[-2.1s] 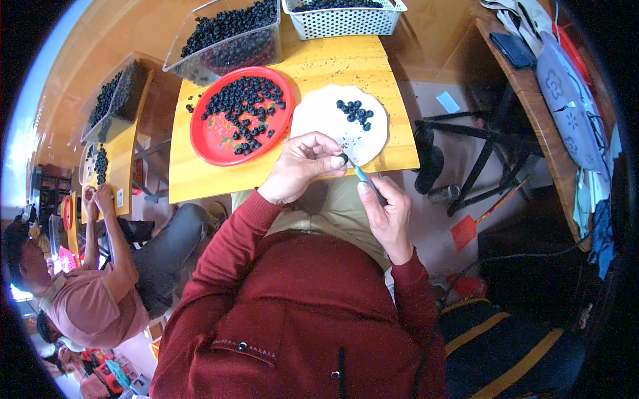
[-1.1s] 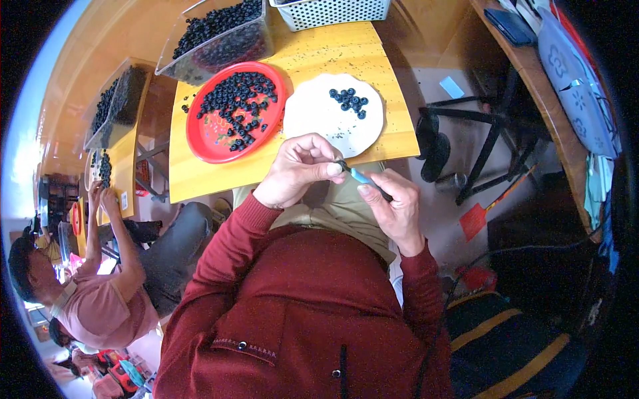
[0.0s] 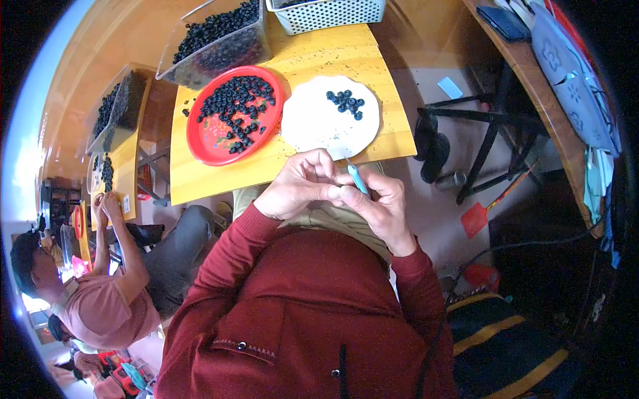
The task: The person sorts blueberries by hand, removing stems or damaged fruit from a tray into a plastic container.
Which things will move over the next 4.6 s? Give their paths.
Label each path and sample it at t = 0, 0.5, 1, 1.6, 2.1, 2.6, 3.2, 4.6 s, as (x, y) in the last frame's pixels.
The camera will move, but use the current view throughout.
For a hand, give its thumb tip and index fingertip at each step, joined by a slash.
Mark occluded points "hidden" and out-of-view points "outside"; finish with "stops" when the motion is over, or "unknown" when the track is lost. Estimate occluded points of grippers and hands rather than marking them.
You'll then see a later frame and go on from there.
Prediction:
small teal-handled knife: (356, 178) (364, 169) (383, 183) (404, 200) (392, 193) (390, 177) (387, 190) (393, 199)
dark round berry: (335, 189) (303, 162) (261, 129) hidden hidden hidden hidden hidden
left hand: (338, 189)/(328, 175) (297, 167)/(289, 161) (266, 135)/(262, 125) (268, 124)/(267, 115) (293, 146)/(290, 138) (343, 165)/(338, 156) (339, 174)/(336, 164) (341, 140)/(347, 130)
right hand: (344, 189)/(339, 182) (349, 182)/(346, 185) (370, 192)/(367, 195) (391, 209)/(387, 208) (378, 199)/(376, 194) (376, 186)/(375, 182) (375, 197)/(374, 193) (383, 204)/(381, 202)

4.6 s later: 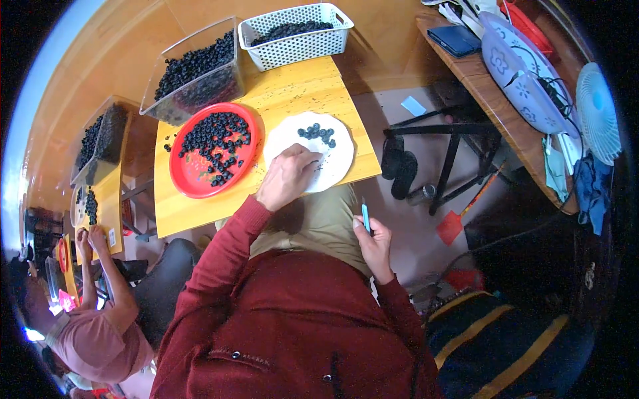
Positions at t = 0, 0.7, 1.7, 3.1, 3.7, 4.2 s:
small teal-handled knife: (365, 216) (362, 224) (343, 213) (325, 198) (316, 206) (327, 198)
dark round berry: (316, 162) (312, 166) (323, 211) (300, 191) (300, 191) (300, 200)
left hand: (312, 167)/(317, 158) (313, 174)/(314, 166) (314, 208)/(321, 201) (289, 194)/(297, 186) (287, 191)/(295, 185) (287, 200)/(295, 194)
right hand: (356, 222)/(354, 220) (352, 229)/(351, 227) (323, 219)/(329, 212) (318, 204)/(318, 193) (313, 210)/(316, 196) (328, 207)/(328, 193)

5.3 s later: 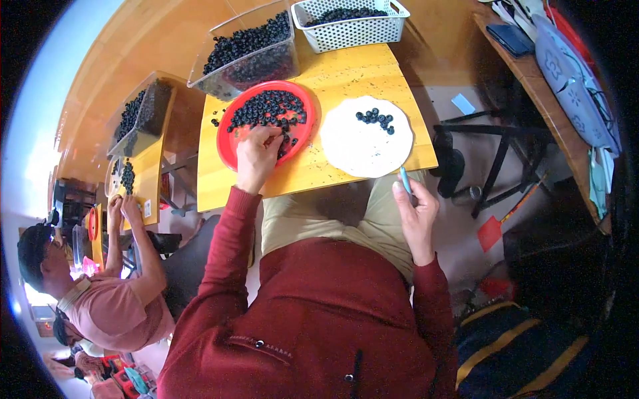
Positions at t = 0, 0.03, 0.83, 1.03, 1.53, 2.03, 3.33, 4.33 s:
small teal-handled knife: (405, 181) (405, 180) (377, 182) (377, 181) (380, 181) (382, 181) (371, 171) (367, 181)
dark round berry: hidden hidden (357, 123) (357, 123) (357, 131) (360, 134) (353, 169) (352, 168)
left hand: (279, 137)/(277, 132) (281, 139)/(280, 134) (354, 132)/(354, 121) (356, 131)/(357, 121) (355, 139)/(353, 130) (356, 145)/(358, 135) (343, 168)/(352, 161) (340, 168)/(348, 164)
right hand: (396, 187)/(397, 178) (395, 185)/(397, 177) (373, 186)/(375, 176) (373, 187)/(375, 177) (374, 185)/(375, 177) (376, 184)/(375, 176) (355, 178)/(359, 169) (366, 185)/(368, 172)

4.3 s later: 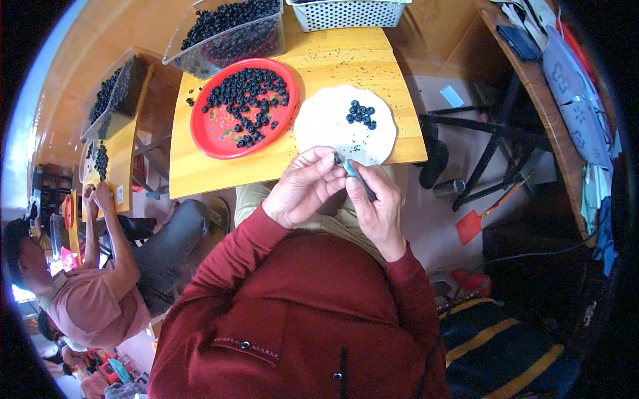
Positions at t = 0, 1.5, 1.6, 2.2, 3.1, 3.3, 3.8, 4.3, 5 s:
small teal-handled knife: (352, 173) (373, 164) (372, 164) (376, 171) (396, 191) (397, 189) (395, 185) (380, 166) (373, 151)
dark round berry: (337, 159) (331, 162) (330, 162) (253, 115) hidden hidden hidden hidden hidden
dark round berry: hidden hidden hidden hidden (352, 117) (347, 121) (349, 130) (344, 147) (348, 166)
left hand: (324, 157)/(332, 154) (317, 160)/(327, 158) (316, 160)/(326, 158) (253, 120)/(251, 115) (349, 125)/(347, 117) (348, 129)/(349, 121) (343, 135)/(344, 128) (332, 146)/(337, 138) (335, 165)/(343, 157)
right hand: (351, 178)/(353, 163) (375, 173)/(373, 162) (373, 174)/(372, 162) (374, 181)/(375, 171) (395, 201)/(392, 192) (395, 200)/(392, 191) (392, 196)/(390, 188) (376, 175)/(373, 166) (359, 161)/(350, 159)

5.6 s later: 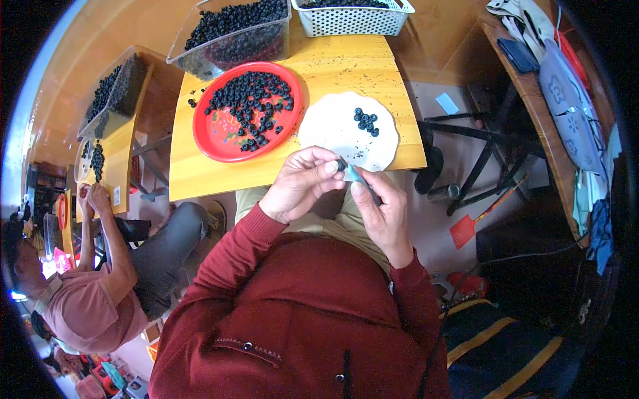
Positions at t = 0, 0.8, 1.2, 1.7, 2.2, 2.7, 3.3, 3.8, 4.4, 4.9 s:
small teal-handled knife: (355, 178) (371, 173) (378, 174) (362, 183) (361, 177) (370, 186) (396, 201) (396, 202) (395, 188) (369, 167)
dark round berry: (340, 165) (342, 186) (343, 172) (345, 191) (298, 159) (249, 143) (207, 130) stops
dark round berry: hidden hidden hidden hidden hidden hidden hidden (355, 124) (354, 144) (339, 148)
left hand: (328, 165)/(335, 159) (331, 184)/(338, 177) (330, 172)/(338, 166) (338, 190)/(343, 183) (291, 162)/(289, 156) (239, 122)/(236, 115) (353, 124)/(360, 112) (351, 131)/(353, 123) (347, 141)/(353, 138) (325, 145)/(334, 142)
right hand: (355, 183)/(357, 170) (374, 181)/(373, 168) (381, 184)/(376, 172) (352, 191)/(346, 178) (351, 189)/(345, 185) (362, 197)/(356, 191) (384, 209)/(380, 203) (386, 209)/(381, 202) (383, 197)/(378, 192) (355, 177)/(355, 166)

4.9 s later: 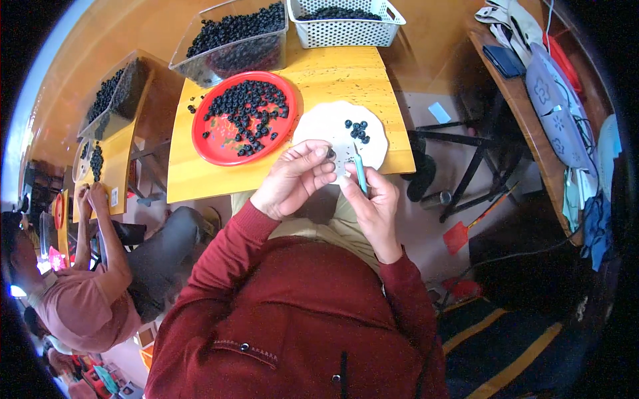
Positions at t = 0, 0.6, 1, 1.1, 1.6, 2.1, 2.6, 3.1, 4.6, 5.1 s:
small teal-handled knife: (359, 171) (346, 172) (342, 174) (342, 175) (340, 180) (342, 186) (341, 192) (352, 190) (351, 193) (348, 188)
dark round berry: (330, 153) (328, 174) (324, 175) (325, 176) (323, 181) (325, 185) (328, 191) (334, 188) (337, 179) (332, 171)
left hand: (317, 150)/(326, 146) (315, 168)/(327, 166) (310, 170)/(320, 168) (311, 170)/(320, 168) (314, 177)/(317, 172) (316, 183)/(317, 178) (319, 189)/(319, 180) (323, 188)/(326, 181) (325, 179)/(329, 173) (320, 172)/(326, 164)
right hand: (346, 179)/(346, 170) (327, 179)/(330, 167) (325, 180)/(328, 171) (325, 181)/(328, 171) (322, 188)/(325, 178) (323, 192)/(327, 180) (323, 197)/(325, 184) (328, 196)/(336, 185) (341, 188)/(349, 178) (346, 193)/(348, 181)

